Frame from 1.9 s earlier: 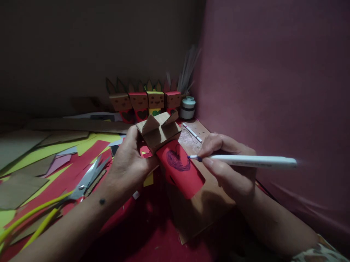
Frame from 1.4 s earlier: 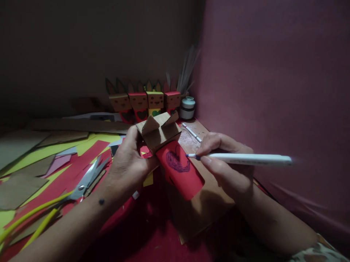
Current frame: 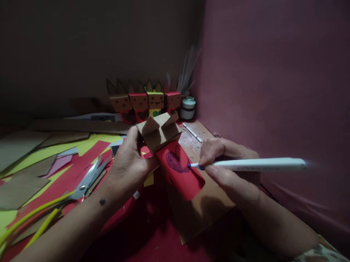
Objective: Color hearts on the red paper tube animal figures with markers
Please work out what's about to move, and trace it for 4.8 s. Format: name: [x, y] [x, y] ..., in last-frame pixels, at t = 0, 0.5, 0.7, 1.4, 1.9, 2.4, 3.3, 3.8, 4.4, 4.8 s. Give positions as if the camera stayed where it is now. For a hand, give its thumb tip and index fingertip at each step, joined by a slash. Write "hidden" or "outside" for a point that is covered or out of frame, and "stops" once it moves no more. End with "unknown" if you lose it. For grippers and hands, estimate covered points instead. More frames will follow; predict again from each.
white marker with blue tip: [248, 164] [243, 163] [245, 168] [246, 167] [248, 169] [247, 168] [246, 169] [244, 169] [243, 162] [239, 167]
right hand: [204, 167]/[206, 171] [200, 162]/[203, 164] [199, 169]/[203, 169] [201, 166]/[204, 168] [201, 168]/[205, 169] [201, 170]/[204, 170] [201, 170]/[202, 171] [198, 167]/[200, 169] [202, 156]/[202, 151] [195, 164]/[201, 162]

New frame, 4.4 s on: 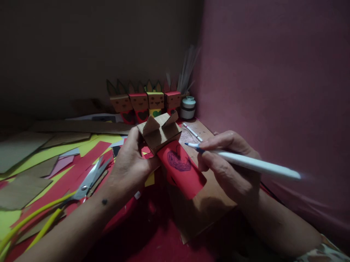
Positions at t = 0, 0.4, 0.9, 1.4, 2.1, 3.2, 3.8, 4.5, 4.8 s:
red paper tube animal figure with cardboard head: [173, 155] [173, 155] [173, 155] [174, 156] [173, 155] [172, 155] [172, 156] [171, 154] [165, 152]
white marker with blue tip: [243, 161] [239, 166] [236, 164] [239, 169] [239, 169] [239, 167] [242, 170] [237, 165] [232, 158]
right hand: [202, 156]/[202, 151] [195, 163]/[201, 162] [196, 164]/[200, 163] [198, 169]/[201, 170] [198, 170]/[202, 171] [198, 167]/[203, 171] [199, 169]/[203, 171] [196, 159]/[197, 157] [197, 142]/[195, 142]

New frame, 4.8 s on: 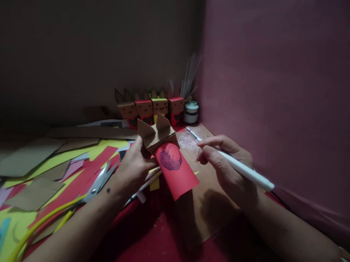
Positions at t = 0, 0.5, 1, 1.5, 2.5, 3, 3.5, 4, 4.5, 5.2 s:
red paper tube animal figure with cardboard head: [170, 156] [170, 168] [171, 164] [175, 148] [181, 148] [183, 148] [184, 150] [185, 149] [152, 165] [137, 168]
white marker with blue tip: [235, 164] [211, 149] [206, 155] [210, 146] [207, 145] [210, 145] [211, 143] [213, 140] [181, 145] [198, 200]
left hand: [175, 157]/[166, 135] [175, 172]/[169, 138] [180, 167]/[165, 130] [173, 153]/[171, 151] [173, 150]/[177, 147] [178, 158]/[186, 145] [188, 184]/[175, 135] [201, 190]/[192, 146] [180, 197]/[169, 169] [169, 197]/[165, 183]
right hand: [201, 147]/[199, 147] [185, 159]/[191, 132] [180, 164]/[190, 138] [185, 150]/[202, 128] [185, 152]/[198, 130] [192, 142]/[202, 127] unknown

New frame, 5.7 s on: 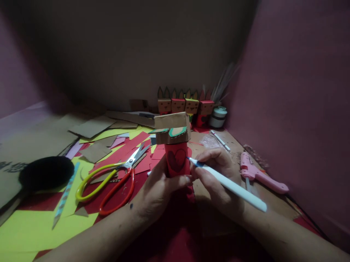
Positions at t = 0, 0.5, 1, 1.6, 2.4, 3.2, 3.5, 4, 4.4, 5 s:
right hand: [196, 168]/[201, 164] [194, 172]/[197, 172] [192, 172]/[196, 173] [192, 174]/[196, 174] [192, 171]/[195, 170] stops

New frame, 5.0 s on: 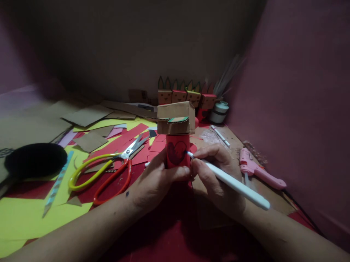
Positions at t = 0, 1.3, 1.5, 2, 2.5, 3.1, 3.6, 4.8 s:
white marker with blue tip: [228, 179] [232, 184] [233, 184] [231, 187] [229, 189] [230, 189] [229, 190] [227, 193]
left hand: [199, 165]/[191, 163] [197, 172]/[193, 163] [197, 173]/[193, 166] [193, 178]/[195, 169] [196, 175]/[198, 166] [194, 178]/[199, 166] [196, 175]/[195, 170] [193, 175]/[191, 166]
right hand: [193, 161]/[196, 161] [193, 166]/[197, 169] [194, 166]/[198, 167] [194, 169]/[197, 172] [191, 174]/[195, 177] [192, 171]/[196, 175] [189, 171]/[193, 172] [190, 172]/[192, 173]

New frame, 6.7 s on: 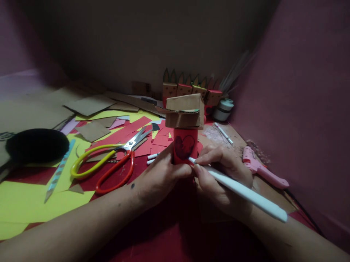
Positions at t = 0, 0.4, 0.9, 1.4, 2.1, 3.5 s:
left hand: [200, 169]/[195, 161] [205, 169]/[198, 160] [204, 171]/[199, 159] [202, 172]/[198, 161] [206, 171]/[201, 165] [201, 174]/[199, 163]
right hand: [195, 165]/[199, 169] [192, 168]/[195, 169] [193, 166]/[196, 168] [193, 169]/[193, 175] [196, 170]/[195, 173] [197, 169]/[198, 173]

